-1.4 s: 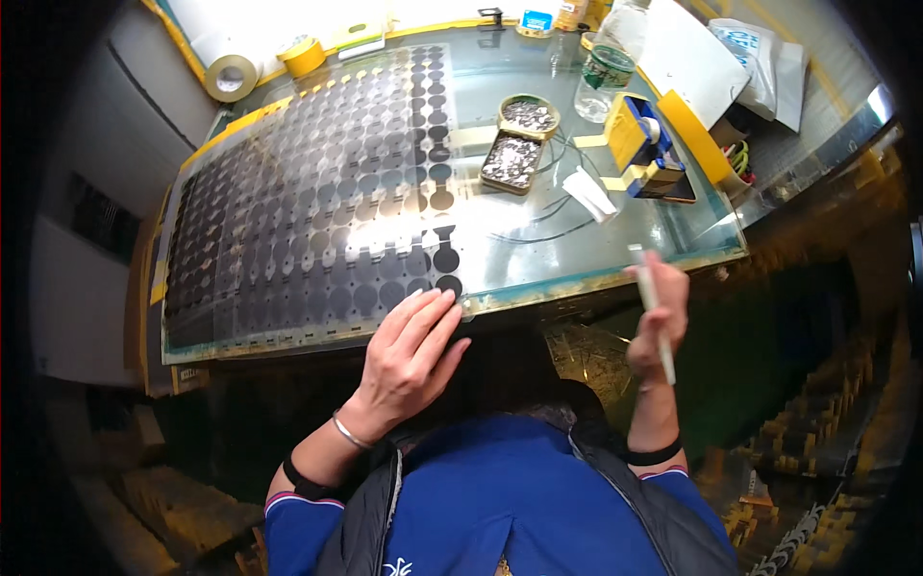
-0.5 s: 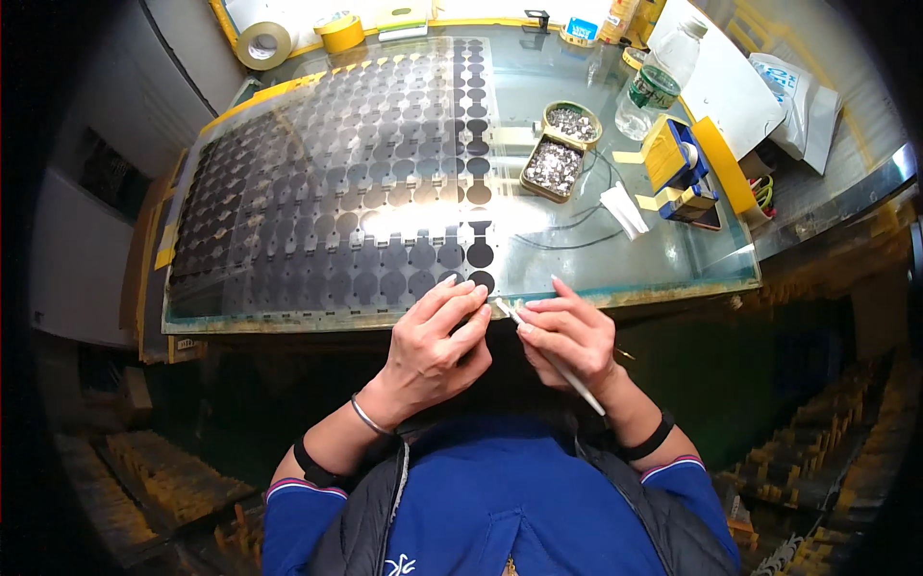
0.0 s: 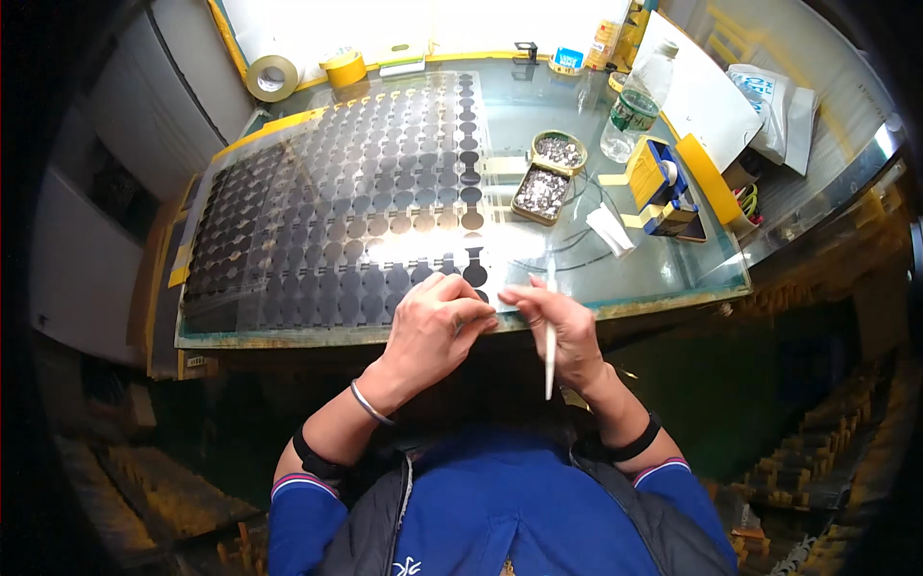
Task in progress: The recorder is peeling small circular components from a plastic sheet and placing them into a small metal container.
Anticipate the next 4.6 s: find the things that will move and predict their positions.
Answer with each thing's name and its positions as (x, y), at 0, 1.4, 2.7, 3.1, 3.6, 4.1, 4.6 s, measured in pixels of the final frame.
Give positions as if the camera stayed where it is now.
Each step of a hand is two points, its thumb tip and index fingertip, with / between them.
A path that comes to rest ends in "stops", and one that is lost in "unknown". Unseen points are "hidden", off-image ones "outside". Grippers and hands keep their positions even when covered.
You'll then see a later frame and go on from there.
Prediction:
white-handled craft knife: (551, 328) (570, 313) (566, 318) (614, 314) (711, 357) (728, 339) (553, 332)
left hand: (488, 319)/(485, 311) (493, 298)/(492, 284) (492, 298)/(497, 296) (489, 271)/(500, 270) (521, 195)/(529, 188) (509, 186)/(509, 180) (303, 342)/(279, 307)
right hand: (515, 310)/(514, 294) (508, 296)/(529, 275) (505, 301)/(522, 285) (563, 287)/(580, 275) (698, 318)/(704, 323) (727, 311)/(733, 313) (515, 337)/(526, 291)

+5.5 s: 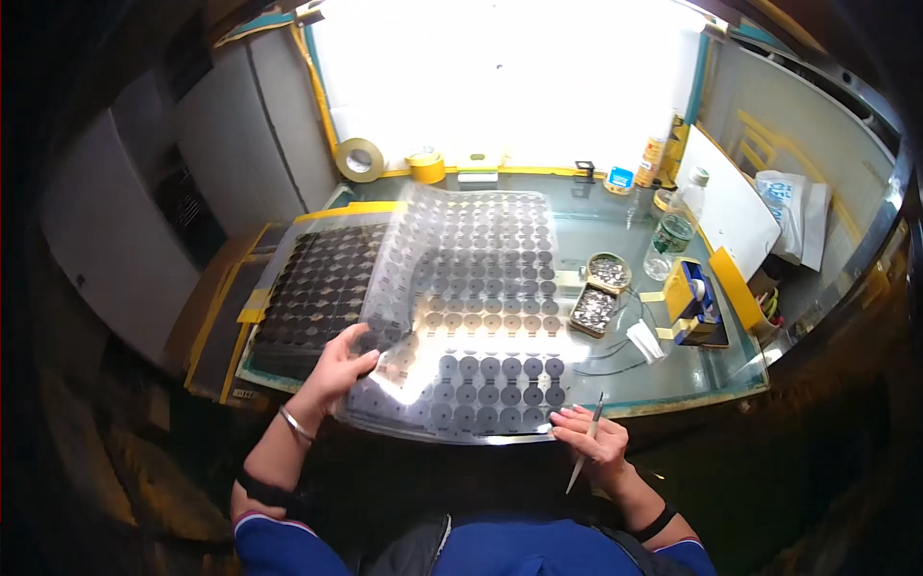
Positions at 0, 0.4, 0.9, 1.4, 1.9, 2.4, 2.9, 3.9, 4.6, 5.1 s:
white-handled craft knife: (587, 442) (638, 416) (621, 393) (618, 393) (618, 393) (616, 393) (616, 396) (600, 398) (578, 430) (476, 419)
clear sheet with grey circles: (464, 310) (374, 258) (427, 233) (455, 255) (452, 258) (454, 246) (465, 218) stops
clear sheet with grey circles: hidden hidden hidden hidden hidden (351, 316) (404, 304) (424, 283) (393, 332) (132, 267)
clear sheet with black circles: hidden hidden hidden hidden hidden hidden hidden hidden (435, 366) (409, 350)
left hand: (379, 355)/(377, 332) (301, 364)/(294, 342) (470, 260)/(460, 256) (475, 331)/(494, 307) (494, 344)/(489, 327) (479, 338)/(475, 329) (493, 344)/(478, 317) (463, 324)/(463, 322) (356, 410)/(380, 399) unknown
right hand: (564, 433)/(561, 426) (590, 409)/(613, 383) (595, 375)/(604, 361) (593, 378)/(600, 363) (593, 377)/(599, 364) (591, 378)/(596, 365) (592, 379)/(596, 366) (581, 380)/(589, 367) (543, 428)/(541, 410) (467, 429)/(445, 414)

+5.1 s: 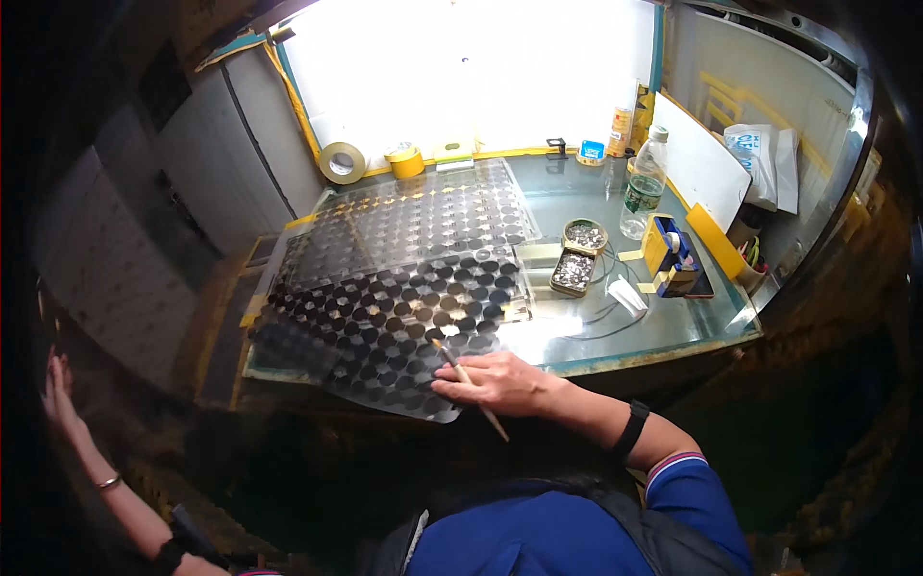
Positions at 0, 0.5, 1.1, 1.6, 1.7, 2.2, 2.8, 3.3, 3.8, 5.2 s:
white-handled craft knife: (469, 386) (525, 319) (587, 240) (602, 383) (595, 387) (552, 398) (550, 409) (566, 378) (535, 377) (562, 372)
clear sheet with grey circles: (130, 288) (137, 310) (400, 287) (413, 289) (402, 281) (400, 280) (403, 287) (399, 285) (399, 275) (399, 275)
clear sheet with black circles: (397, 324) (355, 276) (447, 292) (445, 288) (435, 281) stops
right hand: (460, 397)/(437, 383) (493, 198)/(485, 191) (561, 213)/(570, 195) (569, 371)/(568, 363) (555, 375)/(558, 365) (521, 388)/(513, 376) (523, 393)/(515, 385) (529, 351)/(529, 339) (514, 363)/(514, 356) (517, 360)/(525, 339)

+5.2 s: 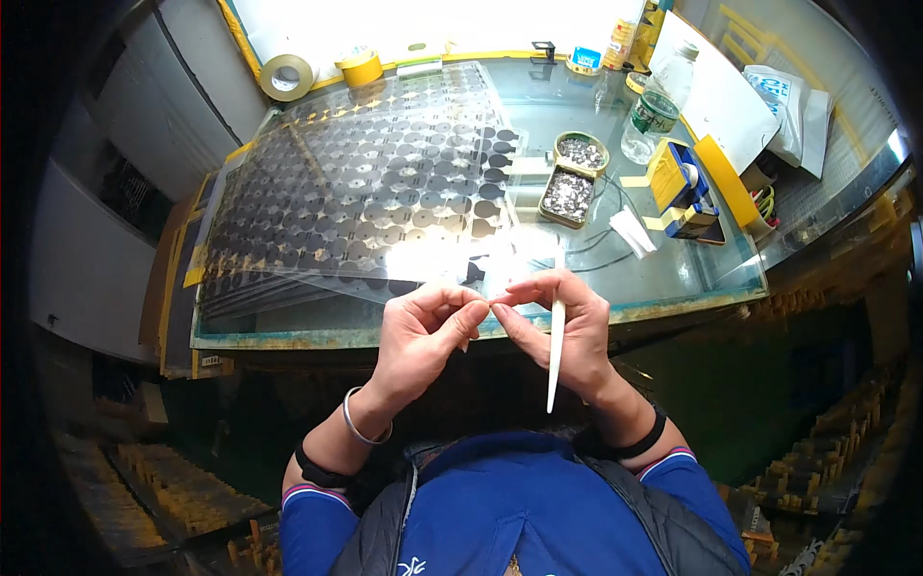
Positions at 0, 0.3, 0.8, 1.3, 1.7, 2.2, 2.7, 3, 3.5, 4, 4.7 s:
white-handled craft knife: (557, 331) (561, 329) (557, 337) (552, 342) (554, 342) (579, 320) (551, 349) (655, 351) (729, 343) (740, 357) (542, 362)
clear sheet with grey circles: (353, 199) (353, 199) (353, 199) (353, 199) (353, 199) (353, 199) (353, 199) (353, 199) (357, 201) (367, 213) (373, 233)
left hand: (481, 308)/(487, 307) (485, 311)/(490, 298) (489, 315)/(496, 297) (492, 316)/(498, 300) (487, 316)/(494, 310) (479, 306)/(494, 311) (494, 316)/(506, 315) (487, 344)/(503, 321) (405, 298)/(402, 274) (434, 327)/(436, 305) (460, 342)/(464, 319)
right hand: (500, 314)/(510, 288) (507, 307)/(517, 291) (502, 313)/(515, 304) (500, 316)/(516, 305) (501, 319)/(517, 308) (514, 305)/(522, 288) (504, 330)/(511, 316) (627, 317)/(645, 310) (720, 310)/(723, 310) (731, 323)/(728, 317) (507, 346)/(498, 333)

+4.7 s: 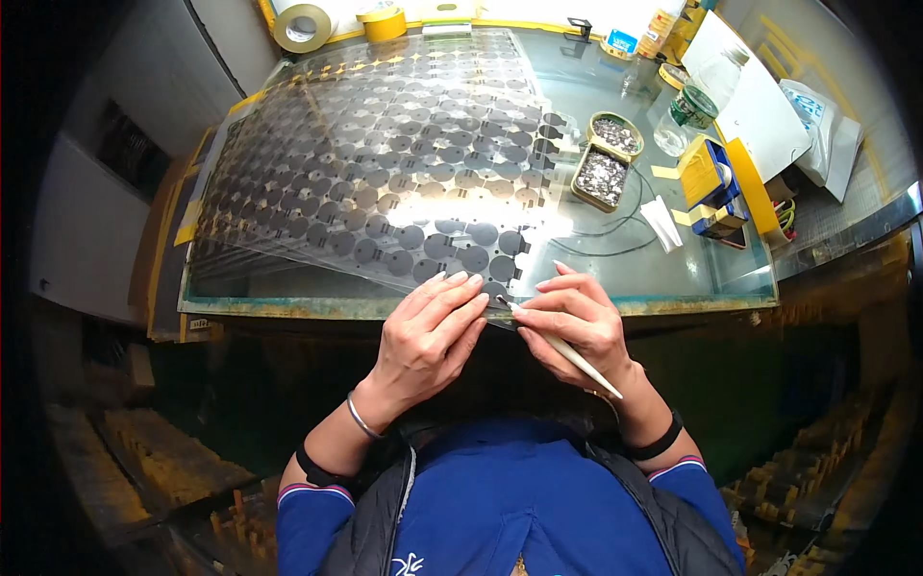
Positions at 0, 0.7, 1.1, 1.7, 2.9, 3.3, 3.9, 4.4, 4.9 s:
white-handled craft knife: (564, 348) (559, 351) (571, 342) (564, 321) (633, 325) (629, 334) (625, 335) (628, 333) (639, 323)
clear sheet with grey circles: (389, 194) (390, 196) (380, 186) (376, 175) stops
left hand: (477, 320)/(484, 296) (477, 327)/(485, 300) (481, 317)/(485, 297) (493, 297)/(488, 287) (516, 285)/(516, 271) (522, 296)/(530, 272) (521, 299)/(529, 285) (522, 296)/(534, 288) (518, 289)/(531, 293)
right hand: (527, 328)/(521, 314) (525, 326)/(521, 319) (519, 315)/(520, 306) (513, 293)/(513, 280) (536, 289)/(557, 265) (535, 295)/(561, 281) (535, 300)/(561, 298) (535, 302)/(563, 300) (543, 300)/(568, 292)

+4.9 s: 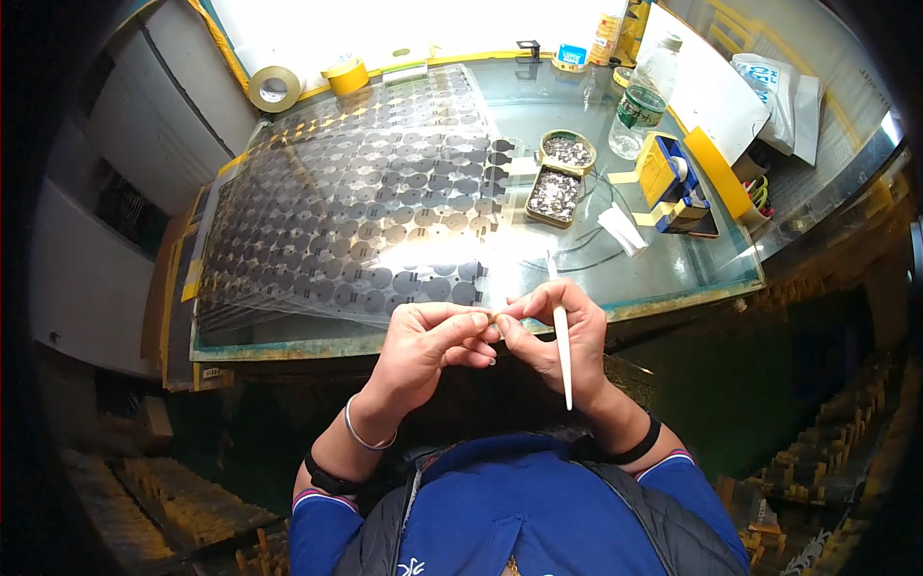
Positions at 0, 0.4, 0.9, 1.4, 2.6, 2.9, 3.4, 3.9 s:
white-handled craft knife: (561, 331) (561, 329) (739, 357) (744, 350) (686, 218) stops
clear plastic water bottle: (643, 101) (643, 101) (643, 101) (643, 101) (643, 101) (643, 103) (643, 106) (699, 13)
small white cloth: (623, 229) (623, 229) (623, 229) (623, 229) (688, 101) (666, 40) (670, 48) (780, 37)
left hand: (477, 314)/(491, 316) (476, 311)/(486, 325) (460, 312)/(463, 322) (455, 326)/(466, 330) (451, 329)/(460, 332) (427, 336)/(437, 337) (432, 339)/(442, 341) (597, 347)/(608, 337)
right hand: (502, 321)/(525, 311) (503, 321)/(523, 308) (719, 322)/(724, 336) (725, 319)/(729, 319) (691, 116)/(683, 100) (668, 44)/(669, 38) (652, 54)/(668, 46) (751, 6)/outside

